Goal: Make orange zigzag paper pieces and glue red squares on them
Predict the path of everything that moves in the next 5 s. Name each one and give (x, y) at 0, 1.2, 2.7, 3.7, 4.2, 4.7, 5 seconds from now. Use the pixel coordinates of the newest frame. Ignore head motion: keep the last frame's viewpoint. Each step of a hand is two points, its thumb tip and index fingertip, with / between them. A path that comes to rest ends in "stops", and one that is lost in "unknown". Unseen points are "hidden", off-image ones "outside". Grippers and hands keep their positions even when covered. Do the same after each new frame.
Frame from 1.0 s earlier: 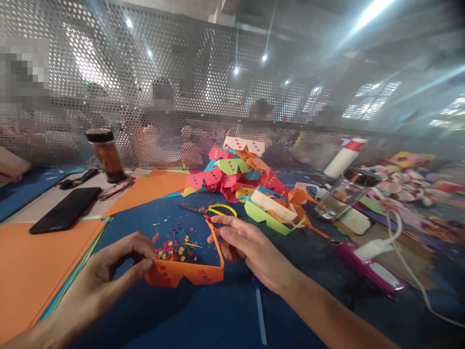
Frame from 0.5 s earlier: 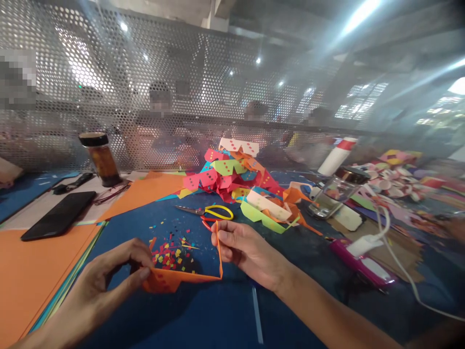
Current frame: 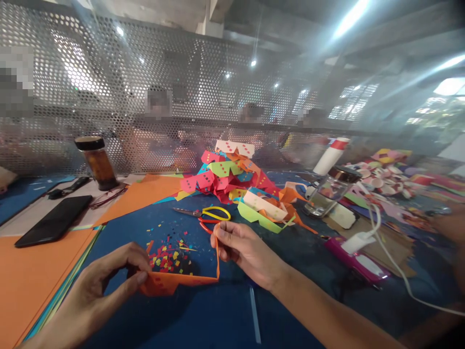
orange paper glasses with red squares: (179, 281) (179, 281) (164, 283) (188, 280) (179, 278) (175, 281) (175, 279)
left hand: (145, 272)/(144, 281) (146, 265)/(142, 278) (133, 264)/(129, 276) (197, 262)/(192, 267) (190, 266)/(193, 275) (193, 266)/(196, 272) (192, 266)/(196, 276)
right hand: (214, 230)/(215, 243) (222, 221)/(215, 238) (215, 231)/(212, 244) (205, 247)/(206, 250) (201, 261)/(203, 260) (202, 265)/(204, 264) (201, 266)/(203, 267)

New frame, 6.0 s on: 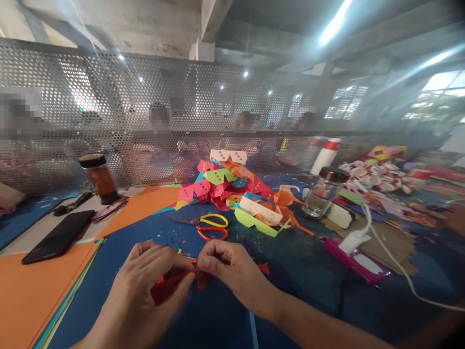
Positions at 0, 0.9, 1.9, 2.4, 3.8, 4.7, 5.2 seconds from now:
orange paper glasses with red squares: (169, 285) (166, 286) (168, 290) (170, 296) (190, 336) outside outside
left hand: (191, 271)/(192, 279) (186, 268)/(189, 276) (191, 273)/(188, 286) (179, 235)/(177, 254) (188, 263)/(184, 273) (193, 267)/(189, 277) (190, 270)/(188, 275)
right hand: (196, 258)/(200, 269) (196, 274)/(194, 269) (199, 271)/(199, 271) (209, 263)/(206, 272) (198, 250)/(199, 245) (194, 262)/(193, 264) (197, 264)/(191, 267)

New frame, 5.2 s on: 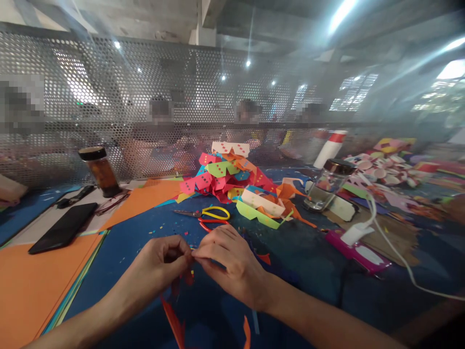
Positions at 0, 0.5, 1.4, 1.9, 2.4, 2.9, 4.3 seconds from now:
orange paper glasses with red squares: (183, 335) (194, 348) (189, 348) (190, 347) (193, 346) (194, 348) (175, 263)
left hand: (193, 262)/(192, 266) (194, 260)/(193, 267) (193, 258)/(192, 270) (193, 258)/(191, 270) (193, 259)/(190, 270) (192, 258)/(190, 269) (153, 232)/(151, 232)
right hand: (200, 255)/(194, 258) (194, 256)/(196, 258) (193, 255)/(196, 257) (191, 252)/(197, 258) (193, 249)/(195, 257) (197, 241)/(196, 255) (200, 254)/(195, 254)

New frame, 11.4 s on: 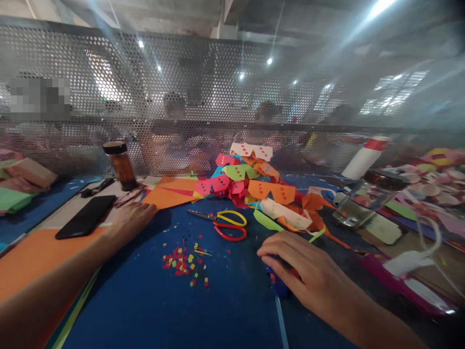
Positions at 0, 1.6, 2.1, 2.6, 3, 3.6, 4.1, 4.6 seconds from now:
orange triangular paper sheet: (164, 198) (186, 289) (186, 285) (187, 316) (186, 309) (183, 305) (184, 304) (187, 303)
right hand: (268, 255)/(260, 258) (228, 324)/(222, 317) (235, 308)/(225, 307) outside (227, 342)/outside (209, 346)/outside (211, 334)/(212, 348) (213, 334)/(214, 348)

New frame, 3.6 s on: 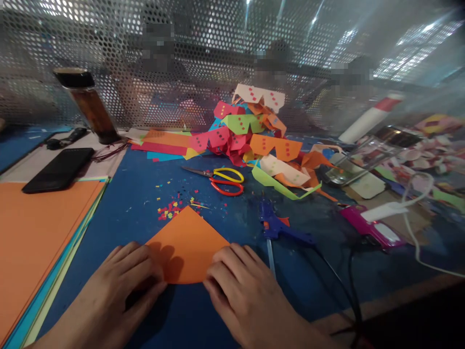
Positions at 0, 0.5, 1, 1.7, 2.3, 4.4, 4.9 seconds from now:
left hand: (166, 277)/(159, 291) (165, 276)/(159, 288) (174, 273)/(164, 285) (177, 278)/(175, 277) (166, 292)/(189, 279) unknown
right hand: (210, 276)/(210, 285) (212, 268)/(213, 278) (213, 268)/(215, 278) (222, 269)/(230, 277) (224, 269)/(231, 278) (251, 265)/(259, 274) (259, 265)/(260, 271)

